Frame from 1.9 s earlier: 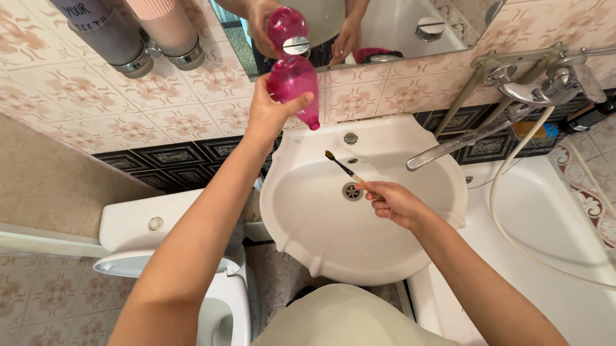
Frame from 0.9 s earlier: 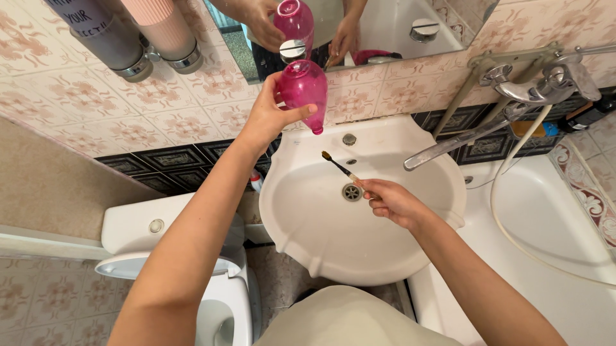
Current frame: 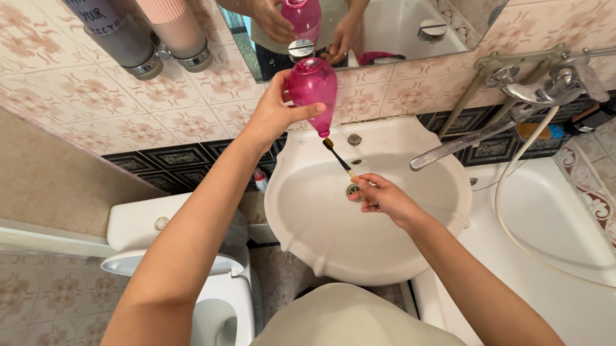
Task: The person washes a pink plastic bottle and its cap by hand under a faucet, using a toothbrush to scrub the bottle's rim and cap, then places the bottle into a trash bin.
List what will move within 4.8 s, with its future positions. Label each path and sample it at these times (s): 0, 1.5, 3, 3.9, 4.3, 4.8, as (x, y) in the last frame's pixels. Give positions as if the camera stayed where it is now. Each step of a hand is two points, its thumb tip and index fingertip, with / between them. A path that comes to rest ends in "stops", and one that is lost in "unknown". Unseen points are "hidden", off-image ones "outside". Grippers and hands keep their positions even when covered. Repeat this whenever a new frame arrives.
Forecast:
pink plastic bottle: (314, 92) (302, 107) (313, 99) (315, 98) (311, 100) (300, 93)
black and cream toothbrush: (345, 165) (338, 201) (340, 169) (343, 167) (347, 164) (368, 160)
left hand: (323, 108)/(303, 72) (312, 121)/(293, 87) (322, 114)/(302, 80) (324, 113)/(304, 77) (322, 114)/(297, 80) (316, 113)/(281, 76)
right hand: (362, 181)/(354, 183) (352, 212)/(348, 212) (360, 182)/(349, 180) (363, 181)/(352, 178) (369, 180)/(358, 177) (385, 173)/(376, 171)

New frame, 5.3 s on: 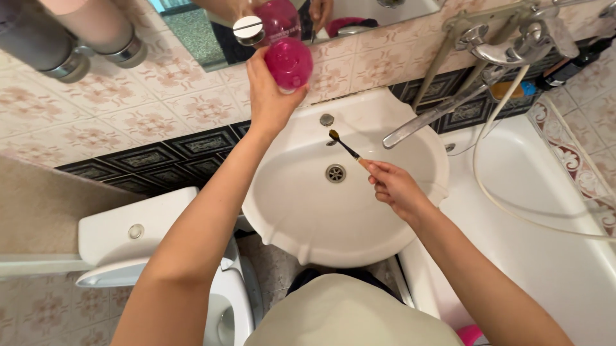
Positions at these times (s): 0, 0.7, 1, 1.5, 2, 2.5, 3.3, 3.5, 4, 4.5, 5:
pink plastic bottle: (290, 64) (371, 44) (380, 43) (314, 79) (341, 83) (297, 120) (364, 80) (370, 115) (367, 111) (301, 136) (286, 143)
black and cream toothbrush: (353, 154) (374, 162) (375, 163) (350, 169) (348, 175) (354, 175) (365, 186) (364, 187) (361, 188) (353, 185) (357, 185)
left hand: (307, 86)/(268, 46) (382, 68)/(354, 23) (390, 68)/(365, 20) (307, 104)/(301, 52) (322, 100)/(337, 56) (284, 122)/(303, 103) (343, 90)/(368, 65) (351, 120)/(375, 98) (347, 128)/(367, 92) (286, 132)/(304, 114) (268, 148)/(284, 127)
right hand: (371, 166)/(362, 164) (393, 175)/(380, 173) (395, 176)/(382, 174) (370, 179)/(359, 180) (368, 186)/(357, 186) (375, 185)/(362, 184) (383, 197)/(371, 195) (382, 197)/(370, 196) (379, 199)/(367, 197) (371, 195)/(358, 194) (376, 196)/(365, 194)

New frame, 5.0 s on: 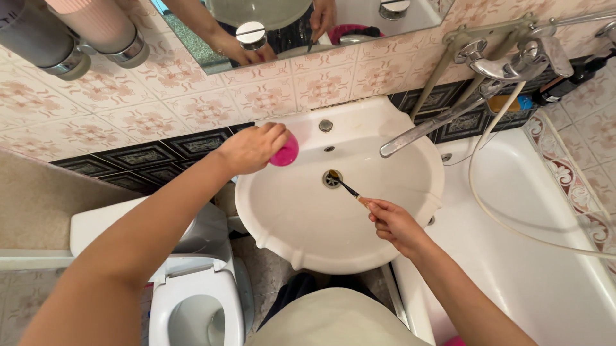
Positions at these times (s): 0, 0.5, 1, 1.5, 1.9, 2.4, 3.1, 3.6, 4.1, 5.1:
pink plastic bottle: (284, 148) (294, 138) (274, 121) (339, 107) (378, 91) (387, 94) (381, 116) (380, 161) (402, 146) (423, 158)
black and cream toothbrush: (353, 192) (354, 191) (357, 182) (384, 184) (402, 184) (409, 185) (420, 201) (443, 211) (453, 220) (446, 227)
left hand: (266, 152)/(283, 132) (277, 144)/(291, 121) (282, 144)/(259, 102) (344, 128)/(325, 87) (386, 113)/(364, 74) (396, 115)/(373, 82) (392, 126)/(362, 112) (390, 165)/(364, 167) (421, 148)/(385, 145) (442, 171)/(404, 151)
right hand: (372, 204)/(360, 202) (373, 203)/(360, 200) (376, 195)/(366, 194) (402, 198)/(391, 195) (418, 200)/(409, 196) (423, 203)/(415, 198) (434, 220)/(424, 214) (457, 234)/(446, 226) (465, 242)/(455, 234) (458, 247)/(448, 240)

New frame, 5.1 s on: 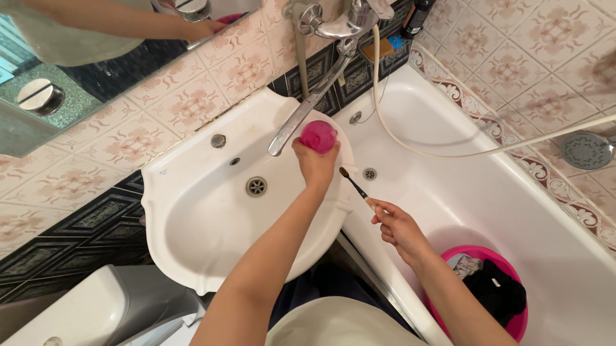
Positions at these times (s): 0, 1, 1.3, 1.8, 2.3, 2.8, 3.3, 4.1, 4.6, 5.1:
pink plastic bottle: (319, 137) (321, 158) (310, 157) (326, 173) (316, 201) (301, 223) (277, 234) (253, 249) (254, 251) (247, 261)
black and cream toothbrush: (362, 193) (348, 214) (370, 217) (382, 176) (376, 176) (359, 183) (360, 189) (353, 200) (347, 208) (342, 206)
left hand: (339, 143)/(300, 137) (337, 171)/(301, 151) (328, 169)/(294, 154) (337, 189)/(310, 158) (330, 219)/(303, 185) (311, 242)/(286, 206) (288, 248)/(262, 223) (268, 263)/(236, 240) (267, 263)/(238, 244) (259, 283)/(230, 242)
right hand: (377, 208)/(369, 203) (366, 229)/(357, 223) (390, 235)/(381, 227) (400, 195)/(393, 188) (391, 192)/(385, 186) (376, 201)/(370, 194) (377, 207)/(370, 200) (370, 218)/(364, 210) (364, 226)/(359, 217) (359, 224)/(353, 216)

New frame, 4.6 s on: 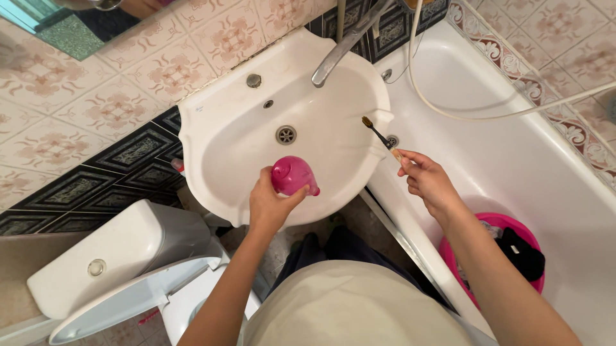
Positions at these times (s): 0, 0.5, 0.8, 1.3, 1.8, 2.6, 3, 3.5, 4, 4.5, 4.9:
pink plastic bottle: (294, 177) (292, 179) (256, 167) (209, 149) (182, 147) (153, 152) (144, 141) (137, 107) (157, 72) (151, 106) (153, 129)
black and cream toothbrush: (386, 143) (381, 140) (381, 139) (380, 141) (381, 142) (372, 146) (367, 148) (360, 143) (364, 139) (359, 139) (349, 143)
left hand: (306, 189)/(277, 171) (303, 200)/(275, 161) (263, 192)/(235, 146) (211, 170)/(181, 126) (187, 165)/(154, 122) (172, 169)/(125, 147) (164, 157)/(111, 136) (157, 125)/(108, 102) (177, 95)/(129, 61) (170, 126)/(123, 96) (176, 148)/(123, 115)
right hand: (404, 159)/(397, 154) (399, 156)/(391, 152) (398, 155)/(391, 150) (397, 156)/(389, 151) (399, 158)/(391, 153) (389, 160)/(380, 156) (385, 162)/(377, 158) (379, 156)/(370, 152) (383, 153)/(374, 149) (378, 152)/(369, 149) (369, 154)/(360, 151)

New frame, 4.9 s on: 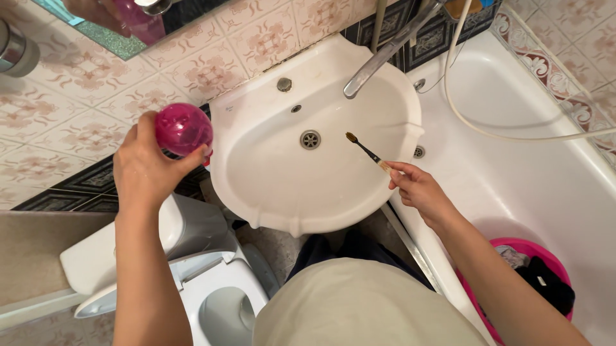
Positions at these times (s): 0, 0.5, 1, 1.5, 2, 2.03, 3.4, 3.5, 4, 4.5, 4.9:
pink plastic bottle: (184, 131) (193, 103) (197, 88) (187, 82) (195, 82) (195, 81) (242, 149) (246, 145) (244, 156) (245, 173) (243, 172)
black and cream toothbrush: (373, 157) (377, 155) (381, 151) (380, 148) (381, 148) (381, 147) (366, 150) (371, 151) (334, 136) (260, 108) (258, 100)
left hand: (204, 151)/(157, 116) (210, 124)/(167, 91) (208, 106)/(170, 74) (212, 103)/(155, 69) (217, 102)/(167, 70) (217, 102)/(167, 70) (259, 152)/(220, 147) (262, 147)/(222, 144) (258, 155)/(225, 161) (258, 170)/(229, 178) (256, 170)/(227, 178)
right hand: (393, 171)/(384, 166) (396, 170)/(386, 165) (399, 168)/(389, 163) (399, 164)/(390, 159) (400, 163)/(391, 158) (400, 162)/(390, 158) (385, 162)/(382, 163) (390, 166)/(387, 166) (351, 148)/(350, 149) (280, 116)/(278, 109) (277, 106)/(275, 100)

